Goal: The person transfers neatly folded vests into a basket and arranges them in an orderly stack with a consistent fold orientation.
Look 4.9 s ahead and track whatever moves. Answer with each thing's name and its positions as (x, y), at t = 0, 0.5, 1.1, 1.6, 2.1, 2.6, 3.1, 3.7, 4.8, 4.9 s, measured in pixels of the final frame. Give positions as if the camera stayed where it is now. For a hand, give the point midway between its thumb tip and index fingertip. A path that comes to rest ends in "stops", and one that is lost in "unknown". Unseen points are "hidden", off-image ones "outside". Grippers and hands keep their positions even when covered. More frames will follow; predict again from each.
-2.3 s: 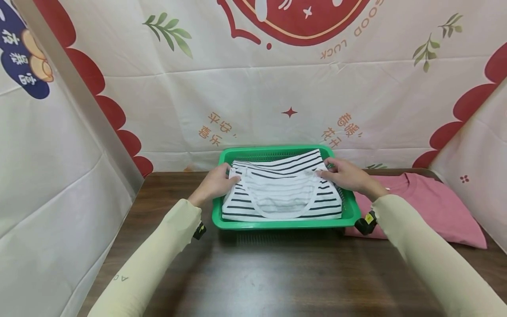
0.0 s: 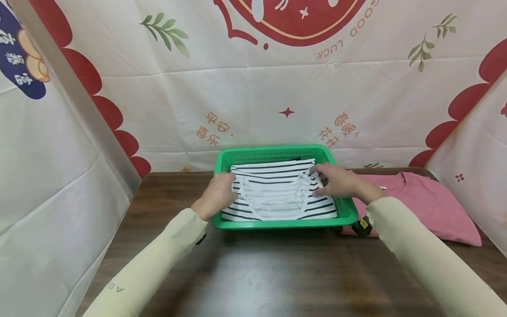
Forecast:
left hand: (243, 188) (243, 197) (247, 203) (248, 206) (256, 204) (276, 203) (300, 205) (331, 233) (360, 248) (361, 247)
right hand: (319, 183) (320, 192) (322, 191) (320, 191) (318, 187) (328, 185) (347, 180) (364, 186) (399, 197) (403, 198)

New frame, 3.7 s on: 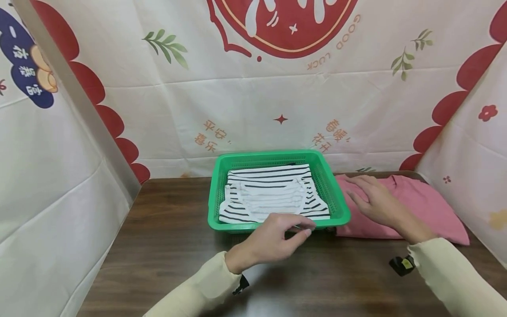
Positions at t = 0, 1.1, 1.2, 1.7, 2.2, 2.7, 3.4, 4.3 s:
left hand: (322, 230) (352, 246) (353, 246) (357, 236) (363, 233) (360, 227) (358, 215) (356, 218)
right hand: (354, 187) (388, 198) (391, 198) (410, 201) (423, 205) (434, 210) (451, 211) (458, 220)

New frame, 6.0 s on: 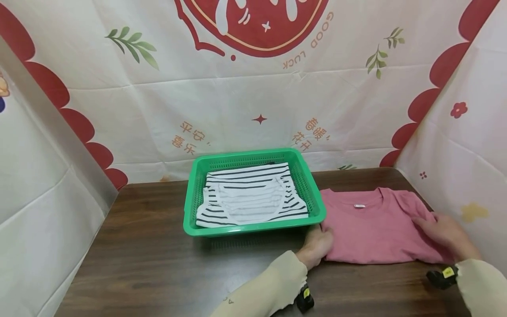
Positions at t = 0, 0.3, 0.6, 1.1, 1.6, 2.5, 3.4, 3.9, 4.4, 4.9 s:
folded pink shirt: (378, 227) (379, 228) (383, 230) (387, 230) (381, 225) (355, 210) (333, 199) (315, 194) (296, 189) (279, 186)
left hand: (335, 222) (344, 217) (356, 222) (365, 219) (358, 215) (328, 201) (298, 189) (278, 184) (255, 178) (237, 179)

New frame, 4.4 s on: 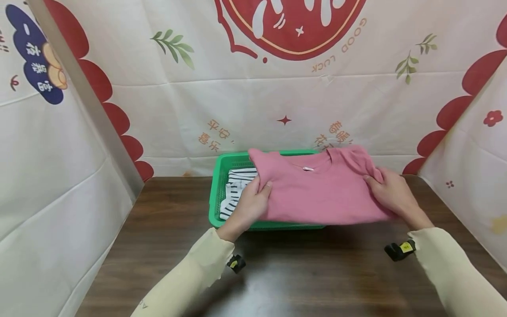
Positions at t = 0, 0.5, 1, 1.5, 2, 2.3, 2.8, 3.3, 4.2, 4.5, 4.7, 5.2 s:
folded pink shirt: (319, 189) (303, 186) (290, 183) (282, 183) (279, 182) (277, 183) (277, 185) (277, 186) stops
left hand: (281, 176) (263, 176) (249, 176) (242, 177) (239, 175) (237, 176) (237, 179) (238, 179) (238, 180) (238, 181) (238, 183) (238, 188)
right hand: (378, 179) (360, 169) (347, 169) (339, 167) (336, 167) (332, 168) (331, 171) (330, 173) (329, 173) stops

